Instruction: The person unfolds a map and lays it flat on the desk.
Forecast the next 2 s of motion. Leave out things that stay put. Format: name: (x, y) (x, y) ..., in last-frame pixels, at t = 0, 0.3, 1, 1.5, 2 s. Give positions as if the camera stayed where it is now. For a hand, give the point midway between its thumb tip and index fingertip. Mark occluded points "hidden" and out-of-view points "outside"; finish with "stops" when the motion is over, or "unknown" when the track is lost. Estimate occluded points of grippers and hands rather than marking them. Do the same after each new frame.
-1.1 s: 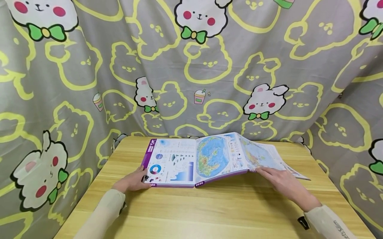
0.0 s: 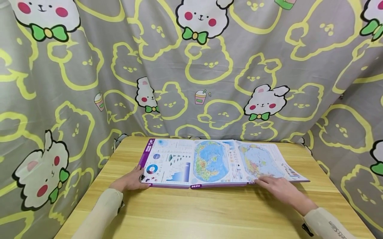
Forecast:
right hand: (264, 185) (262, 187) (260, 188) (256, 191) (254, 191)

